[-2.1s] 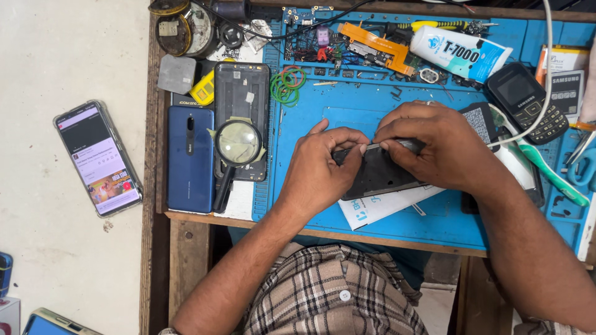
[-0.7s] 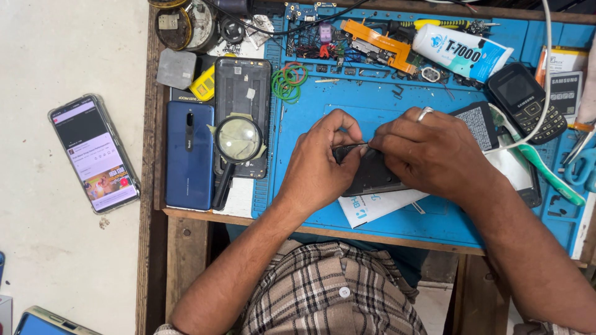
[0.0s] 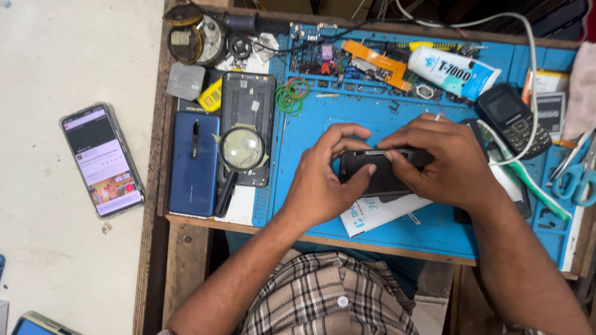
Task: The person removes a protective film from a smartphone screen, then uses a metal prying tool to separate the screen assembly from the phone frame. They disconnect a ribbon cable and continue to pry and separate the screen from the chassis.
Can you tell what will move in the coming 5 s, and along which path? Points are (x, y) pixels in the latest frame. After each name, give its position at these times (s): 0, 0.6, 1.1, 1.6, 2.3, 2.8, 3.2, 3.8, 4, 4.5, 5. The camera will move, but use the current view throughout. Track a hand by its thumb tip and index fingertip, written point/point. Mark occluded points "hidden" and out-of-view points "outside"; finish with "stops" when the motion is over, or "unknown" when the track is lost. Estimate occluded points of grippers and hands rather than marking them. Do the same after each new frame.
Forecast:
black smartphone with exposed back: (384, 173) (380, 169) (385, 168) (388, 165) (389, 168) (393, 170) (391, 166) (395, 169) (396, 171) (392, 171) (397, 165)
left hand: (372, 170)/(365, 131) (376, 174)/(379, 161) (369, 172)/(381, 161) (376, 168)/(380, 159) (377, 170)/(381, 159) (380, 173)/(387, 163) (386, 177)/(383, 161) (382, 180)/(384, 166) (384, 181)/(384, 166) (382, 180)/(384, 168) (378, 174)/(380, 162)
right hand: (390, 159)/(384, 148) (394, 171)/(391, 160) (395, 173)/(394, 168) (394, 171)/(402, 168) (398, 172)/(404, 169) (403, 173)/(404, 164) (397, 170)/(396, 157) (396, 179)/(389, 164) (399, 181)/(392, 166) (404, 180)/(396, 167) (404, 173)/(394, 159)

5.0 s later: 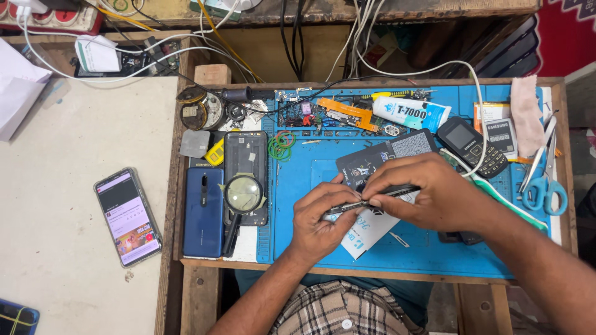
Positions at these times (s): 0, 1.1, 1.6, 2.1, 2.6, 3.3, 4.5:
black smartphone with exposed back: (371, 200) (370, 202) (370, 201) (368, 207) (369, 209) (369, 206) (372, 213)
left hand: (358, 210)/(358, 199) (355, 195)/(355, 180) (345, 187)/(354, 173) (343, 188)/(353, 181) (344, 190)/(354, 184) (325, 182)/(349, 179) (358, 210)/(354, 188)
right hand: (375, 205)/(366, 195) (373, 188)/(372, 177) (369, 179)/(362, 168) (366, 187)/(357, 177) (365, 189)/(358, 179) (370, 187)/(362, 177) (379, 189)/(371, 183)

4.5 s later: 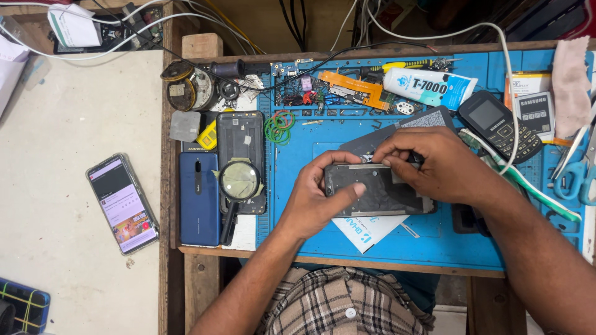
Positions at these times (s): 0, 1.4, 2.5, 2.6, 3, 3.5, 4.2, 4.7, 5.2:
left hand: (363, 189)/(359, 163) (358, 237)/(340, 177) (367, 237)/(346, 185) (370, 240)/(347, 185) (367, 240)/(350, 186) (369, 241)/(350, 188) (365, 234)/(352, 186) stops
right hand: (387, 163)/(379, 157) (443, 211)/(448, 198) (418, 236)/(423, 231) (419, 237)/(424, 232) (426, 244)/(432, 242) (380, 204)/(380, 195) (370, 198)/(371, 193) stops

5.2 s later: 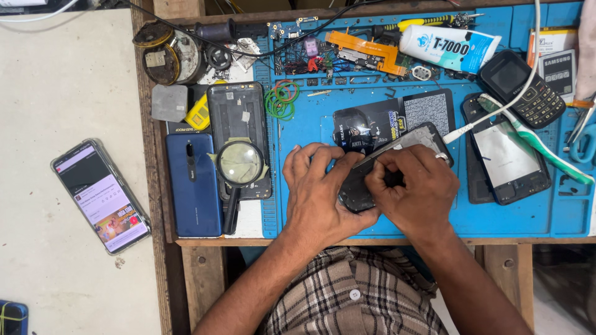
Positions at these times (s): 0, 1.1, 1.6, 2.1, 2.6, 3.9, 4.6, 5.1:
thin metal prying blade: hidden (380, 158) (380, 158) (381, 157) (386, 156) (364, 170) stops
right hand: (377, 163)/(383, 163) (380, 162)/(387, 158) (381, 160)/(388, 157) (382, 165)/(388, 162) (388, 157)/(395, 158) (365, 174)/(373, 170) (366, 177)/(372, 170) (368, 171)/(374, 168)

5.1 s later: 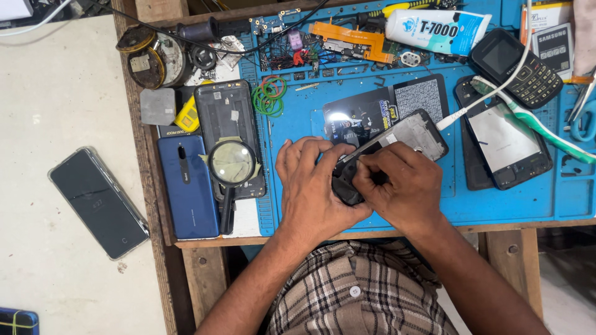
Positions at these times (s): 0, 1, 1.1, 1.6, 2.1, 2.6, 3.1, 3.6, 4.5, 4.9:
thin metal prying blade: (357, 160) (365, 153) (367, 152) (364, 150) (391, 150) hidden hidden hidden hidden hidden
left hand: (366, 205)/(349, 151) (369, 204)/(350, 151) (370, 203)/(350, 149) (372, 204)/(351, 149) (376, 208)/(350, 146) (376, 214)/(350, 144) (378, 209)/(350, 147) (377, 206)/(346, 147) stops
right hand: (360, 163)/(366, 160) (368, 157)/(374, 155) (370, 156)/(375, 154) (367, 155)/(372, 151) (395, 152)/(399, 148) (404, 179)/(408, 178) (405, 178)/(407, 174) stops

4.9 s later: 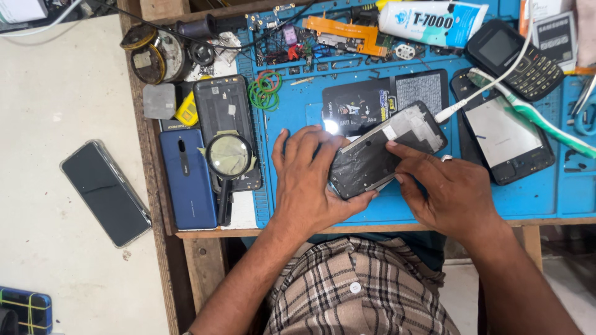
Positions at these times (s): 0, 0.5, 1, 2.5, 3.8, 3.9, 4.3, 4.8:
thin metal prying blade: hidden hidden (354, 155) (350, 154) (381, 140) (381, 140) (380, 140) (367, 140)
left hand: (370, 199)/(343, 143) (369, 204)/(347, 139) (364, 207)/(345, 141) (357, 195)/(349, 143) (367, 206)/(351, 140) stops
right hand: (399, 174)/(403, 169) (400, 166)/(408, 163) (358, 156)/(362, 152) (354, 158)/(362, 159) (385, 144)/(394, 144) (384, 143)/(393, 144) (384, 143)/(393, 143) (371, 145)/(376, 139)

